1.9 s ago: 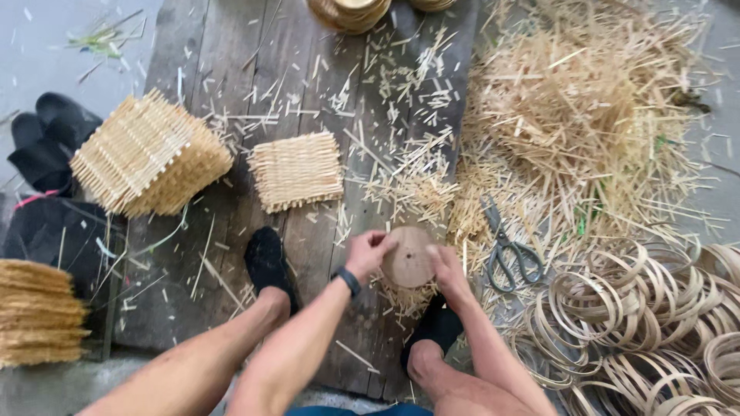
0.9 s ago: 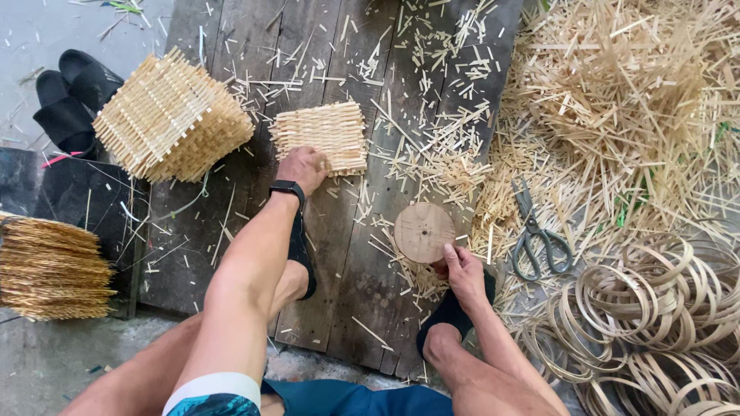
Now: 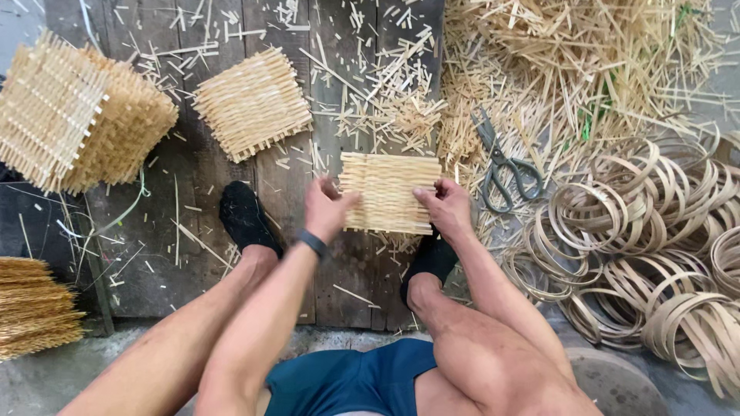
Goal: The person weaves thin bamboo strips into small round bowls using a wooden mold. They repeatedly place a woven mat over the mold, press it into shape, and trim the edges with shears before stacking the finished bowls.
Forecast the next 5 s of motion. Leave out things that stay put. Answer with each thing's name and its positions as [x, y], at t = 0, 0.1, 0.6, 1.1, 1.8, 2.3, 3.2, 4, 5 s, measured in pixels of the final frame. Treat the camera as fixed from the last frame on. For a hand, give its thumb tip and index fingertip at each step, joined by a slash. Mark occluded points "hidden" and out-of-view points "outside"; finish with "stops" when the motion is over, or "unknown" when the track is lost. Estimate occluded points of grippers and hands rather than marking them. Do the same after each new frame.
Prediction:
woven bamboo mat: [388, 193] [388, 198] [390, 194] [391, 190] [401, 194] stops
thin bamboo ring: hidden hidden hidden hidden hidden hidden hidden [478, 227] [461, 289]
left hand: [356, 197]/[338, 182] [359, 195]/[353, 190] [369, 226]/[357, 220] [382, 227]/[379, 226] [384, 229]/[385, 229] [386, 230]/[388, 227] [466, 244]/[465, 234] [461, 194]/[475, 202] [418, 192]/[423, 224]
right hand: [415, 192]/[420, 190] [415, 192]/[420, 188] [417, 192]/[424, 187] [425, 165]/[450, 143] [401, 160]/[401, 159] [566, 169]/[579, 164] [703, 254]/[713, 243] [658, 250]/[654, 237] [445, 233]/[449, 222]

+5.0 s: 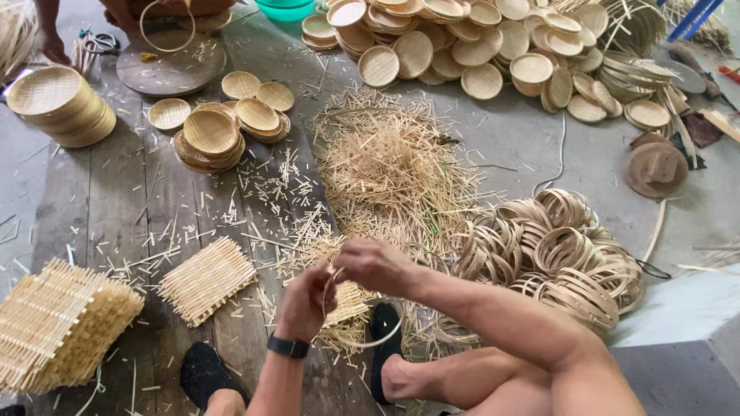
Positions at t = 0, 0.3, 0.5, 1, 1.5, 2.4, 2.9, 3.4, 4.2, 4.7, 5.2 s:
woven bamboo mat: [342, 300] [342, 300] [342, 300] [342, 300] [342, 300] [342, 300] [342, 300] [342, 300] [342, 300] [325, 296] [319, 290]
thin bamboo ring: [364, 307] [359, 318] [360, 321] [316, 257] [310, 269] [321, 303] [317, 301] [320, 302] [321, 302] [328, 309] [324, 304]
left hand: [317, 259]/[327, 277] [306, 255]/[320, 293] [298, 266]/[317, 298] [265, 250]/[279, 257] [287, 253]/[282, 267] [293, 309]/[291, 311] [292, 311]/[286, 306] [296, 313]/[289, 310] [298, 295]/[295, 295] [316, 284]/[315, 285] [314, 280]/[313, 285]
right hand: [338, 272]/[338, 265] [326, 285]/[333, 284] [327, 302]/[332, 294] [351, 230]/[336, 241] [327, 241]/[339, 259] [342, 292]/[345, 287] [340, 291]/[343, 287] [343, 288]/[345, 286] [343, 290]/[347, 293] [326, 337]/[327, 346] [325, 277]/[325, 275]

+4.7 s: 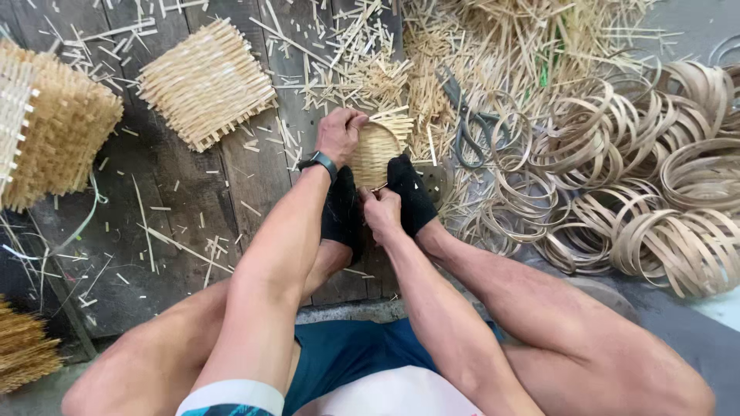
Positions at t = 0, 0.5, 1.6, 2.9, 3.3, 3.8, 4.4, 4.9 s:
round wooden mold: hidden hidden [347, 157] [366, 174] [368, 166] [381, 139] stops
woven bamboo mat: [372, 154] [367, 148] [353, 168] [372, 176] [374, 170] [387, 138] stops
thin bamboo ring: [370, 156] [366, 149] [347, 159] [366, 172] [368, 164] [381, 139] stops
large metal shears: [466, 116] [466, 116] [466, 116] [453, 125] [455, 172] [447, 166] [428, 146] [428, 141]
left hand: [361, 118]/[359, 118] [359, 112]/[356, 116] [359, 193]/[364, 182] [361, 147]/[351, 140] [364, 134]/[353, 129] [404, 162]/[367, 124] [397, 163]/[381, 119] [385, 161]/[373, 116]
right hand: [362, 188]/[361, 198] [375, 114]/[376, 110] [467, 173]/[470, 170] [463, 158]/[474, 140] [447, 186]/[465, 180] [451, 188]/[468, 168] [448, 162]/[462, 152] [449, 149]/[458, 142]

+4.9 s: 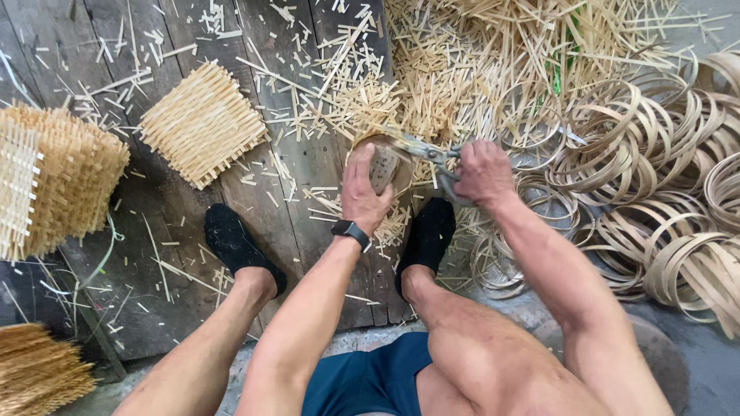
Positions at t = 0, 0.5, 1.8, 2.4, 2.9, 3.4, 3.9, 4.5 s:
round wooden mold: [380, 166] [372, 169] [371, 175] [370, 181] [371, 180] [374, 180] [377, 192] [378, 197]
woven bamboo mat: [379, 172] [372, 172] [370, 177] [369, 184] [371, 183] [374, 182] [377, 194] [378, 199]
thin bamboo ring: [380, 165] [372, 168] [370, 173] [370, 180] [371, 179] [374, 179] [377, 187] [378, 195]
large metal shears: [438, 157] [440, 159] [431, 163] [424, 168] [425, 166] [433, 163] [466, 119] [466, 119]
left hand: [386, 186]/[369, 144] [383, 191]/[386, 150] [382, 198]/[367, 157] [378, 204]/[383, 167] [385, 200]/[395, 177] [377, 207]/[393, 191] [366, 160]/[365, 155] [362, 164]/[361, 165]
right hand: [461, 165]/[471, 157] [457, 165]/[469, 156] [455, 173]/[464, 164] [441, 177]/[461, 164] [444, 178]/[462, 164] [449, 173]/[464, 166] [401, 176]/[404, 165] [401, 178]/[401, 180]

